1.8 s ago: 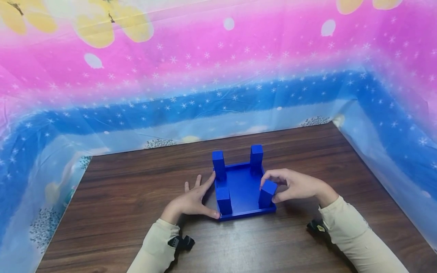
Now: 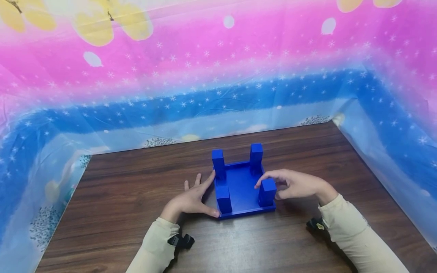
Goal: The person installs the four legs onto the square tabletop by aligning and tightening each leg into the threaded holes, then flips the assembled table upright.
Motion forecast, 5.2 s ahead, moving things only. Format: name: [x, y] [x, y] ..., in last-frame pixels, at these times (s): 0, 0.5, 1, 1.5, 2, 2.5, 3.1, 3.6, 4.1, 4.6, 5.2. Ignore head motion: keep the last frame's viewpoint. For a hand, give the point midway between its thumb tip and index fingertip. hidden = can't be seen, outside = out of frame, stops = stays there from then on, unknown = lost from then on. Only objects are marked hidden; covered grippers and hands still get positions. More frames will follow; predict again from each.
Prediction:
blue square table leg: [267, 192] [266, 193] [267, 192] [267, 192] [267, 192] [267, 190] [266, 193] [267, 192] [267, 191] [268, 183] [265, 160]
left hand: [214, 188] [214, 187] [214, 188] [214, 188] [214, 188] [214, 188] [214, 191] [212, 214] [213, 213] [223, 204] [213, 179]
right hand: [259, 189] [259, 191] [260, 193] [260, 193] [254, 194] [265, 195] [257, 194] [258, 202] [257, 203] [260, 202] [257, 182]

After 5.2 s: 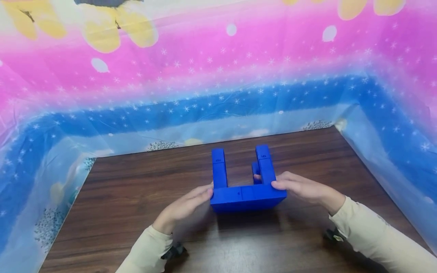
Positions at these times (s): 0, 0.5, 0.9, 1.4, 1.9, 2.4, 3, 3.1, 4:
blue square tabletop with attached legs: [247, 200] [249, 200] [248, 199] [248, 198] [248, 198] [248, 198] [246, 190] [246, 189] [248, 181]
blue square table leg: [266, 165] [263, 162] [262, 159] [261, 159] [261, 159] [261, 155] hidden hidden hidden
left hand: [215, 183] [218, 182] [212, 177] [216, 189] [218, 186] [215, 182] [210, 175] [210, 174] [212, 169]
right hand: [258, 187] [258, 171] [266, 164] [265, 181] [263, 181] [264, 177] [266, 171] [265, 170] [264, 164]

